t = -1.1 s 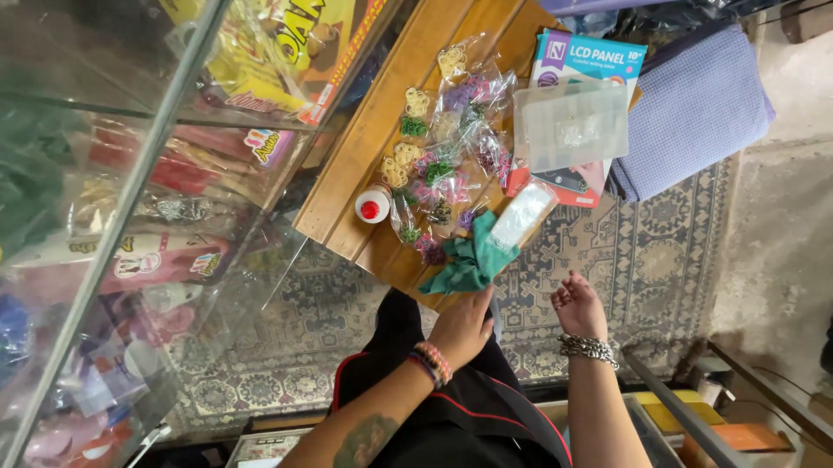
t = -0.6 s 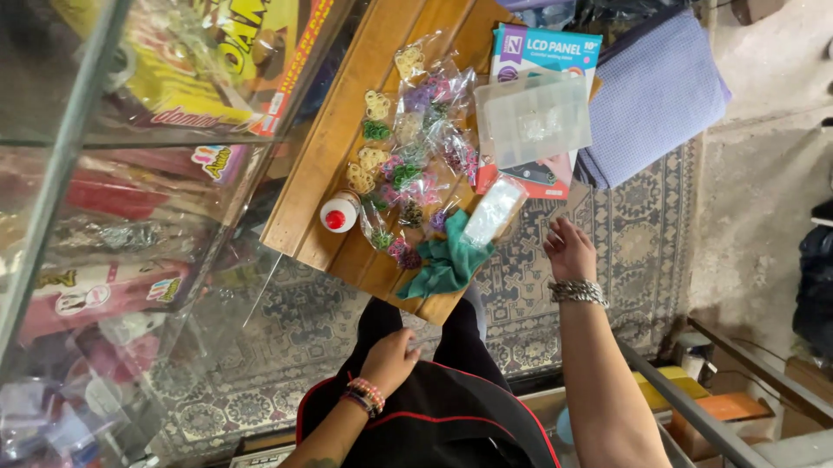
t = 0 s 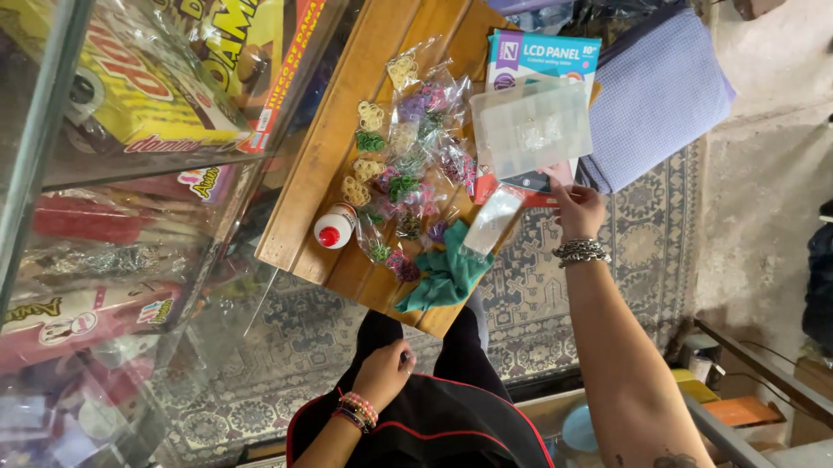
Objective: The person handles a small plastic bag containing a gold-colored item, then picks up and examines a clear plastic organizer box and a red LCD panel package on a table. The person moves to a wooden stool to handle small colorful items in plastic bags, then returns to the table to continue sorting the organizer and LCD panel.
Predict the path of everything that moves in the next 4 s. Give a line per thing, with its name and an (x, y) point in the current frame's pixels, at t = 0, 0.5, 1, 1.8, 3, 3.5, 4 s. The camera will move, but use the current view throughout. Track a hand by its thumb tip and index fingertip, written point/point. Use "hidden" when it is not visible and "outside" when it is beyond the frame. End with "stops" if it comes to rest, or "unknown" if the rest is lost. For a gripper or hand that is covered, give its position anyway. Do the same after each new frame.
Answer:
small clear plastic bag: (562, 182) (568, 189) (571, 196) (600, 240) hidden hidden outside
left hand: (412, 361)/(407, 357) (438, 265)/(433, 254) (462, 103)/(475, 99) (516, 213)/(518, 208) unknown
right hand: (553, 180)/(566, 189) (558, 192)/(570, 194) (562, 205)/(568, 204) (570, 271)/(569, 273) unknown

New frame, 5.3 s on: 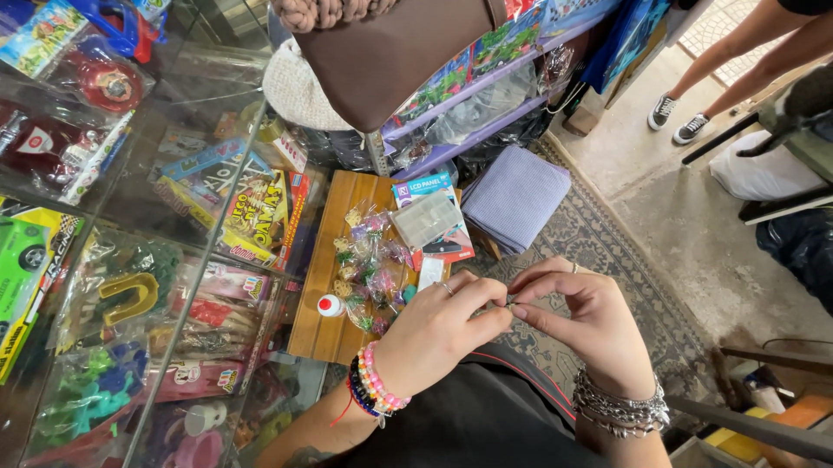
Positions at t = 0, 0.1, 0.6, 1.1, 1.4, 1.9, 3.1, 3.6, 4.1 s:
small clear plastic bag: (509, 303) (509, 304) (497, 309) (491, 282) (465, 270) (386, 272) hidden hidden hidden
small gold-green trinket: hidden hidden hidden (471, 306) (430, 280) hidden hidden hidden hidden
left hand: (498, 313)/(498, 318) (499, 314)/(500, 318) (489, 308)/(492, 305) (490, 327)/(488, 301) (454, 286)/(457, 284) (392, 283)/(393, 281) (530, 248)/(516, 232) (659, 337)/(642, 333) (749, 321)/(730, 313)
right hand: (514, 311)/(513, 307) (512, 310)/(513, 306) (512, 318)/(502, 319) (511, 284)/(509, 289) (510, 279)/(503, 273) (598, 389)/(592, 378) outside/(720, 460) outside outside

